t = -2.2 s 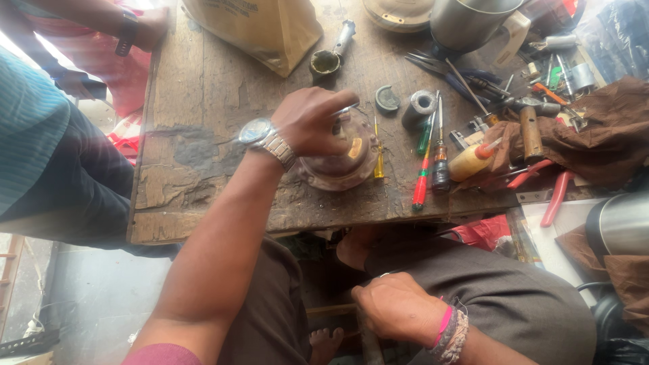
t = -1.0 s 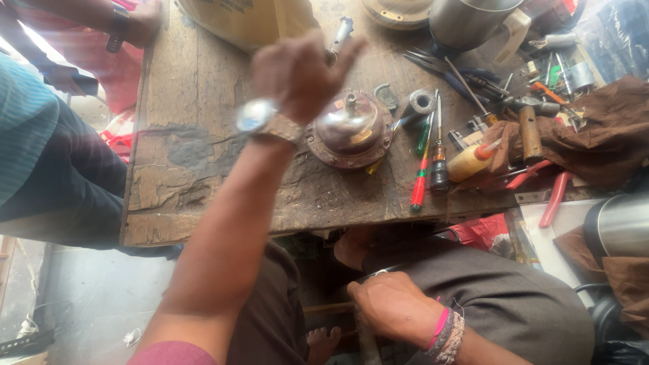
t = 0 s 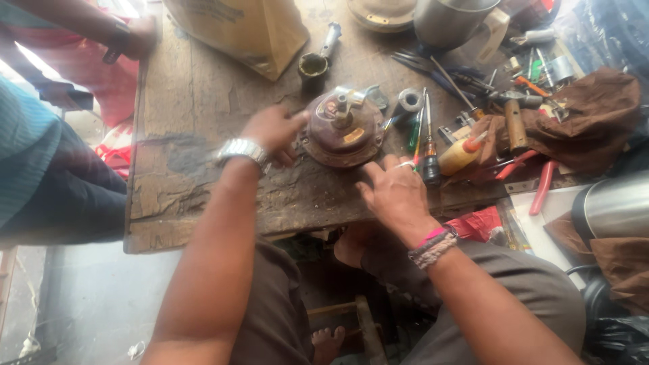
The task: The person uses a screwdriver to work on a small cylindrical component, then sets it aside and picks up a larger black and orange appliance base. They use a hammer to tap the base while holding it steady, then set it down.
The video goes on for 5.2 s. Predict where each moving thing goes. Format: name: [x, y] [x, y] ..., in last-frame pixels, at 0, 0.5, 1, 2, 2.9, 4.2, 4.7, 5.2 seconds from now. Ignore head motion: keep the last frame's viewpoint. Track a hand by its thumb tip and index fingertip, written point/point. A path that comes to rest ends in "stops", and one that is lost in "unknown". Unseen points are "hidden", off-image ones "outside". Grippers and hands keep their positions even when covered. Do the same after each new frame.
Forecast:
maroon round motor housing: [343, 129] [339, 131] [354, 112] [385, 110] [381, 106] stops
small dark green container: [312, 70] [312, 70] [312, 70] [312, 70] [293, 63] [373, 64] stops
left hand: [308, 116]/[297, 130] [314, 117]/[291, 115] [334, 107]/[318, 106] [377, 135]/[354, 88] [276, 163]/[251, 138] [263, 163]/[238, 145] [261, 162]/[235, 144] [263, 164]/[240, 147]
right hand: [359, 188]/[370, 175] [350, 194]/[362, 170] [370, 185]/[387, 178] [371, 85]/[381, 69] [303, 72]/[278, 53] [283, 99]/[290, 98] [265, 113]/[262, 103] [309, 106]/[303, 106]

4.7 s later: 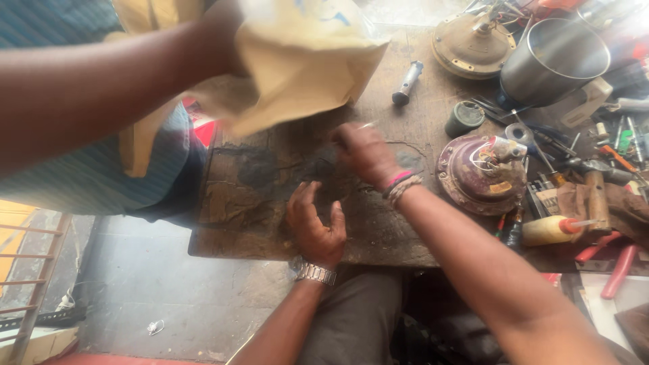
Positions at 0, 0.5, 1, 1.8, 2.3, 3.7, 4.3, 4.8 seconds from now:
black and orange mixer base: hidden hidden [214, 82] [214, 82] [214, 82] [214, 82] [350, 99] [439, 241]
left hand: [337, 204]/[316, 183] [337, 206]/[319, 186] [344, 207]/[332, 189] [342, 206]/[334, 190] [363, 230]/[360, 219] [242, 104]/[247, 102] [289, 94]/[306, 94] [334, 196]/[354, 184]
right hand: [343, 148]/[341, 137] [387, 148]/[380, 146] [480, 95]/[494, 95] [518, 119]/[516, 113] [471, 255]/[463, 242] [434, 260]/[426, 247] [398, 129]/[408, 98] [478, 289]/[478, 234]

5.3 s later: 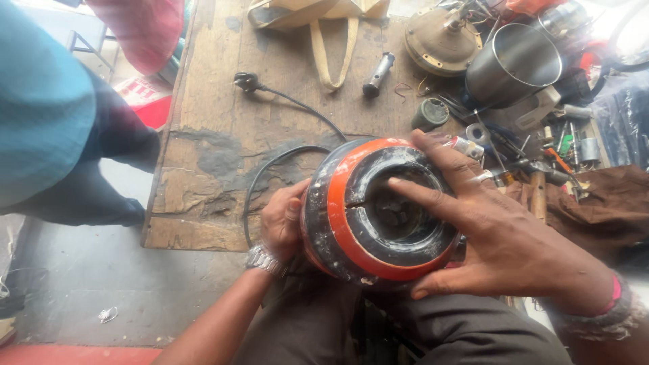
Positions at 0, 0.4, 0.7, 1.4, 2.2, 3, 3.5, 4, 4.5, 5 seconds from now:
black and orange mixer base: [380, 211] [369, 184] [372, 205] [399, 356] [393, 332] [370, 213] [375, 120] [368, 114] [380, 129] [242, 78]
left hand: [297, 199]/[309, 179] [297, 197]/[309, 178] [294, 199]/[308, 179] [339, 235]/[330, 207] [331, 183]/[345, 121] [313, 149]/[330, 92] [307, 143]/[321, 99] [298, 159]/[284, 120] [303, 129]/[311, 109] [122, 69]/[192, 52]
right hand: [413, 297]/[389, 184] [411, 282]/[424, 227] [417, 257]/[433, 160] [523, 330]/[454, 298] [364, 299]/[409, 232] [401, 271]/[404, 225] [459, 198]/[441, 146] [446, 174]/[492, 137] [506, 200]/[444, 191] [359, 188]/[366, 195]

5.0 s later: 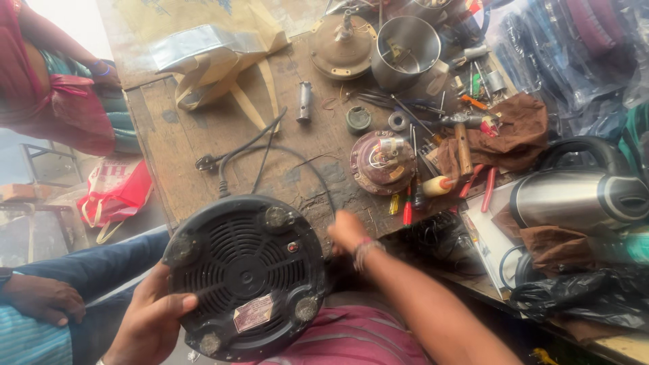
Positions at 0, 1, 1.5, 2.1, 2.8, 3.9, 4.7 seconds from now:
black and orange mixer base: [246, 278] [339, 242] [330, 237] [334, 239] [332, 240] [330, 240] [333, 264]
black and orange handled screwdriver: [418, 188] [419, 194] [416, 194] [508, 200] [419, 192] [390, 194] [413, 138]
left hand: [190, 300]/[200, 247] [299, 234]/[302, 191] [303, 234]/[274, 183] [316, 234]/[296, 184] [310, 228]/[298, 184] [309, 228]/[296, 183] [395, 194]/[385, 178]
right hand: [328, 227]/[335, 226] [412, 211]/[430, 209] [426, 210]/[420, 214] [620, 197]/[583, 193] [459, 178]/[449, 189] [368, 204]/[379, 210] [429, 195]/[432, 130]

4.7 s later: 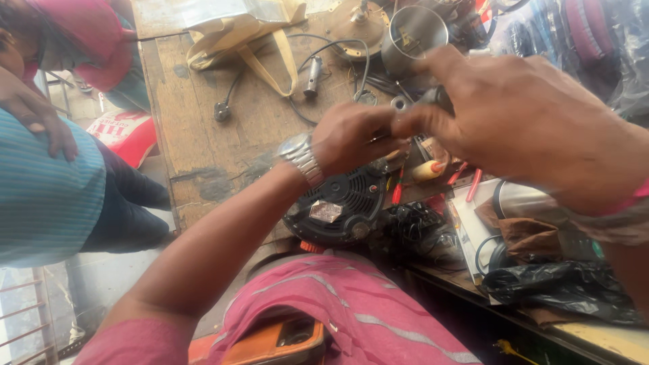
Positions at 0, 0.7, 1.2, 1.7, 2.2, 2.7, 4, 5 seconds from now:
black and orange mixer base: [338, 203] [338, 203] [338, 203] [330, 190] [328, 191] [327, 189] stops
black and orange handled screwdriver: [421, 109] [412, 120] [401, 125] [430, 102] [359, 105] [328, 98] [325, 89] [319, 84]
left hand: [401, 145]/[393, 132] [401, 143]/[399, 126] [402, 151]/[403, 133] [308, 169]/[299, 125] [305, 170]/[300, 136] [304, 168]/[301, 133] [332, 117]/[335, 104] [340, 125]/[337, 89]
right hand: [433, 139]/[443, 85] [433, 124]/[437, 74] [424, 139]/[407, 109] [435, 104]/[468, 44] [356, 106]/[373, 47] [312, 108]/[314, 74] [334, 90]/[301, 73] [319, 81]/[325, 43]

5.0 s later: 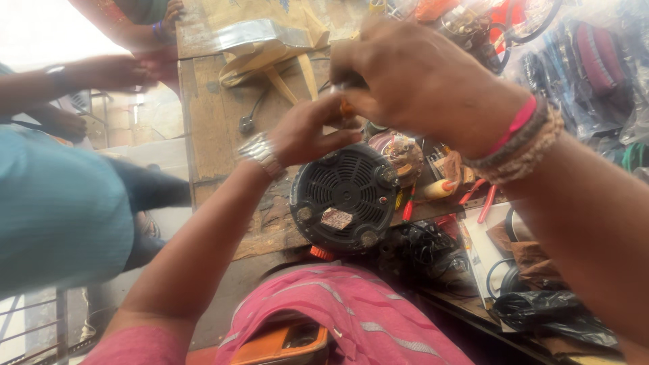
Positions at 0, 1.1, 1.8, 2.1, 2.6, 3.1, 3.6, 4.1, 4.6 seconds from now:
black and orange handled screwdriver: [347, 101] [408, 261] [403, 280] [387, 255] [391, 257] [390, 258] [392, 256] [383, 268] [389, 259]
left hand: [361, 140]/[360, 109] [318, 199]/[307, 162] [321, 193]/[309, 159] [323, 191]/[309, 158] [315, 201]/[317, 182] [314, 195]/[297, 164] [316, 198]/[299, 165] [321, 199]/[316, 170] [326, 201]/[322, 175]
right hand: [347, 98]/[355, 66] [414, 274]/[442, 246] [354, 317]/[357, 304] [410, 286]/[421, 251] [389, 297]/[360, 254] [386, 300]/[394, 249] [387, 285]/[376, 255] [394, 305]/[370, 251] [403, 292]/[412, 259]

